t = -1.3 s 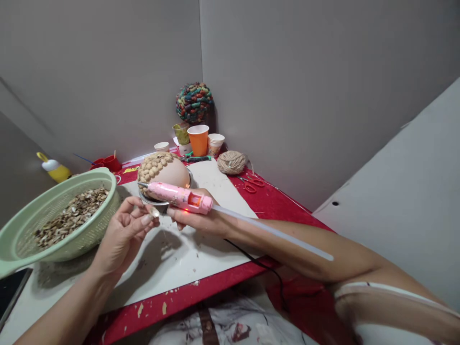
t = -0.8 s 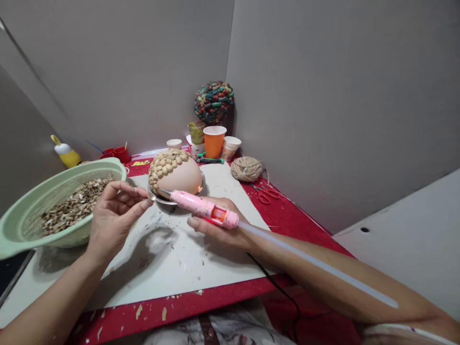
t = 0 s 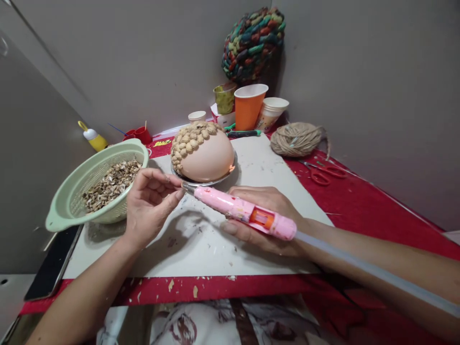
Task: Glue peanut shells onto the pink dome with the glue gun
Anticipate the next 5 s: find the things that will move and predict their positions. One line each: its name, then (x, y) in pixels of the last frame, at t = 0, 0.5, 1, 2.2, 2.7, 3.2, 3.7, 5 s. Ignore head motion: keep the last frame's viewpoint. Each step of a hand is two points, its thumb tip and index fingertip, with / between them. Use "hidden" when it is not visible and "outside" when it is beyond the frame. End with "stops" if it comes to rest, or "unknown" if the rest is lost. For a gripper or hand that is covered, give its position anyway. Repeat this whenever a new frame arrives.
pink hot glue gun: (243, 211) (240, 204) hidden (219, 185) stops
small peanut shell: (183, 185) (186, 184) (169, 172) (179, 175) (180, 176) (181, 176) (180, 175) (177, 174)
left hand: (186, 192)/(164, 183) (190, 191)/(166, 182) (168, 177)/(150, 173) (182, 181)/(164, 173) (184, 183)/(167, 174) (183, 183)/(165, 175) (182, 182)/(165, 174) (178, 180)/(159, 172)

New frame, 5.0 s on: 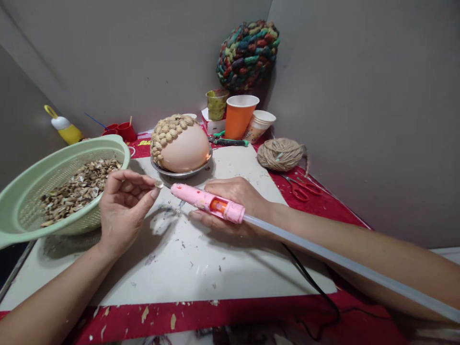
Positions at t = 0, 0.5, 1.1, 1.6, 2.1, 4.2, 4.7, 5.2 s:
pink hot glue gun: (206, 202) (205, 204) (205, 203) (205, 206) (204, 208) (287, 63) (190, 75) (192, 85)
small peanut shell: (159, 184) (157, 184) (160, 187) (162, 189) (159, 186) (143, 178) (137, 176) (151, 156)
left hand: (159, 192)/(138, 181) (158, 191)/(137, 181) (161, 194)/(140, 184) (163, 196)/(145, 185) (162, 193)/(141, 183) (142, 183)/(119, 176) (132, 179)/(112, 173) (151, 161)/(136, 151)
right hand: (187, 215)/(213, 213) (186, 217)/(212, 215) (187, 215)/(213, 215) (186, 218)/(212, 217) (185, 219)/(211, 218) (233, 90)/(234, 113) (170, 93)/(168, 76) unknown

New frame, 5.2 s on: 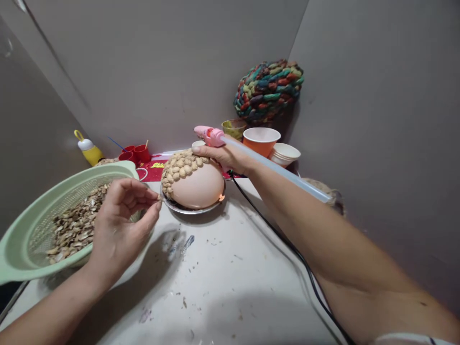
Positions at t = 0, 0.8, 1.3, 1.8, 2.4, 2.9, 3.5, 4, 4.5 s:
pink hot glue gun: (209, 124) (211, 133) (212, 133) (212, 132) (211, 134) stops
small peanut shell: (160, 198) (173, 179) (177, 178) hidden hidden hidden hidden hidden hidden
left hand: (159, 203)/(144, 194) (173, 188)/(173, 177) (175, 186)/(179, 184) (176, 188)/(182, 185) (169, 191)/(165, 173) (171, 184)/(160, 161) (174, 183)/(166, 162) (171, 182)/(166, 163) (175, 183)/(167, 162)

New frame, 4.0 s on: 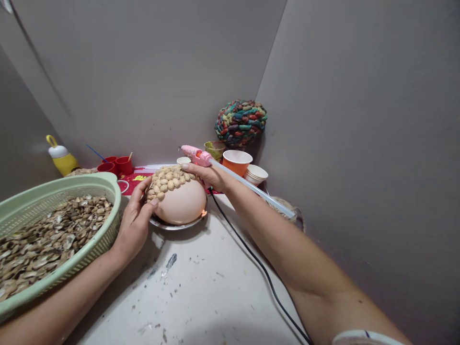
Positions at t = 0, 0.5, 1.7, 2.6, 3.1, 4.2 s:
pink hot glue gun: (197, 155) (197, 156) (267, 146) (265, 235) (265, 236) (273, 239)
left hand: (157, 198)/(153, 178) (161, 198)/(154, 177) (206, 326)/(234, 332) (192, 257)/(215, 247) (195, 258)/(216, 252) (192, 264)/(212, 267)
right hand: (182, 166)/(178, 148) (181, 166)/(179, 147) (240, 140)/(237, 161) (243, 239)/(239, 249) (241, 241)/(236, 240) (250, 243)/(239, 254)

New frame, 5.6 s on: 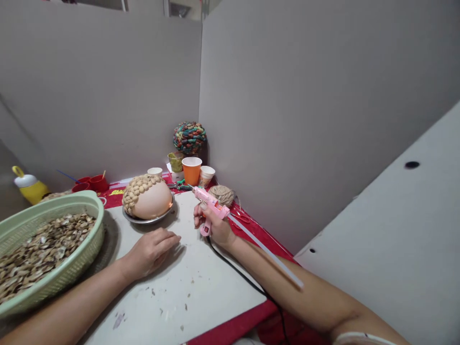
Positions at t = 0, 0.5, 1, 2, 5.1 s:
pink hot glue gun: (211, 203) (219, 203) (210, 205) (211, 206) (177, 174)
left hand: (168, 247)/(183, 242) (169, 248)/(184, 239) (168, 247)/(184, 235) (167, 253)/(182, 239) (125, 195)/(115, 185)
right hand: (202, 205)/(199, 216) (211, 201)/(211, 212) (203, 205)/(206, 215) (201, 206)/(205, 217) (164, 173)/(165, 179)

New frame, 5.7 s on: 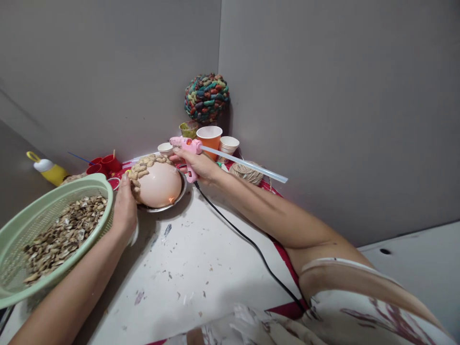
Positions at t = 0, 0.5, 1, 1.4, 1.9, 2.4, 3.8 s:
pink hot glue gun: (185, 147) (185, 146) (183, 147) (182, 149) (184, 144) (190, 135) (175, 171)
pink dome partly covered with peanut shells: (156, 181) (155, 181) (156, 181) (155, 181) (155, 182) (154, 182) (143, 188)

